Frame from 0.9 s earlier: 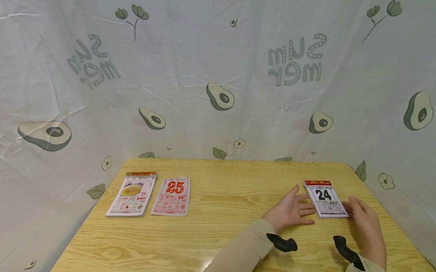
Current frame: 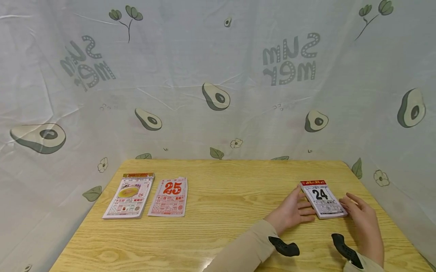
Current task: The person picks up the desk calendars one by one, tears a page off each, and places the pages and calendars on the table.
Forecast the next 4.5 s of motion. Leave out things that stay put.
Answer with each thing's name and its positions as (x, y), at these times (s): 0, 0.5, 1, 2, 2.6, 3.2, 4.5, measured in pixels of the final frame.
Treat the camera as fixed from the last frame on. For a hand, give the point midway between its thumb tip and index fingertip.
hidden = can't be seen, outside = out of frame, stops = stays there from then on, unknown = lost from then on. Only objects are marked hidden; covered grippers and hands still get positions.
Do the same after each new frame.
small tear-off calendar with red header: (322, 199) (321, 198) (317, 199) (310, 197) (303, 192) (291, 188) (265, 176)
left hand: (310, 189) (310, 190) (312, 198) (304, 197) (296, 193) (283, 189) (255, 174)
right hand: (351, 193) (346, 195) (342, 194) (332, 195) (321, 192) (308, 188) (284, 177)

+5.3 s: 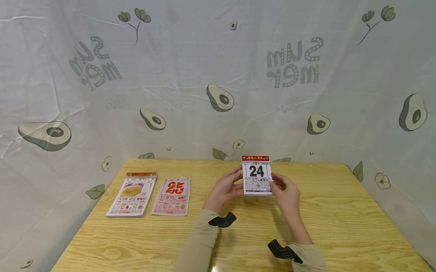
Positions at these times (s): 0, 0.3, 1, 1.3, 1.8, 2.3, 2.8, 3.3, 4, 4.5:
small tear-off calendar with red header: (257, 175) (254, 175) (250, 174) (248, 172) (249, 172) (251, 172) stops
right hand: (275, 178) (273, 179) (269, 178) (266, 177) (252, 187) (252, 189) (252, 189) (252, 189) (252, 190) (256, 186)

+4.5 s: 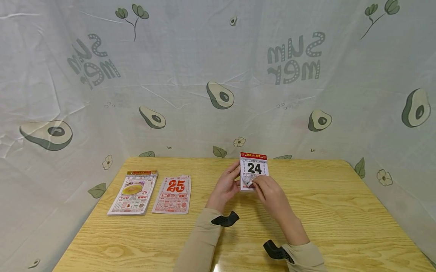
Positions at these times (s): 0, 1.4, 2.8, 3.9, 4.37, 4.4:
small tear-off calendar with red header: (254, 172) (258, 178) (264, 191) stops
calendar page with black 24: (254, 174) (260, 175) (279, 182) (280, 182) stops
left hand: (245, 163) (250, 168) (259, 174) stops
right hand: (257, 184) (264, 183) (294, 170) (297, 171) stops

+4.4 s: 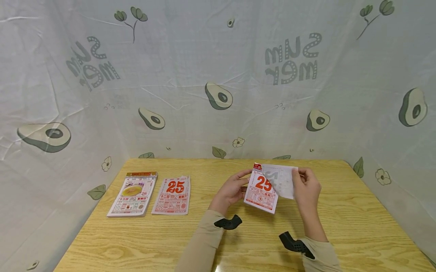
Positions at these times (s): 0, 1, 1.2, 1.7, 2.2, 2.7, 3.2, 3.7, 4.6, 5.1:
small tear-off calendar with red header: (262, 188) (259, 185) (259, 185) (257, 185) (251, 182) (247, 179) (239, 177) (228, 181) (215, 189) (212, 190)
calendar page with black 24: (281, 180) (287, 175) (287, 175) (291, 173) (305, 175) (299, 174) (286, 176) (277, 178) (258, 187) (243, 193)
left hand: (256, 174) (252, 171) (252, 171) (250, 171) (243, 169) (239, 167) (230, 167) (219, 172) (207, 177) (205, 178)
right hand: (298, 170) (309, 168) (309, 168) (314, 168) (320, 167) (312, 167) (300, 168) (290, 171) (264, 181) (247, 195)

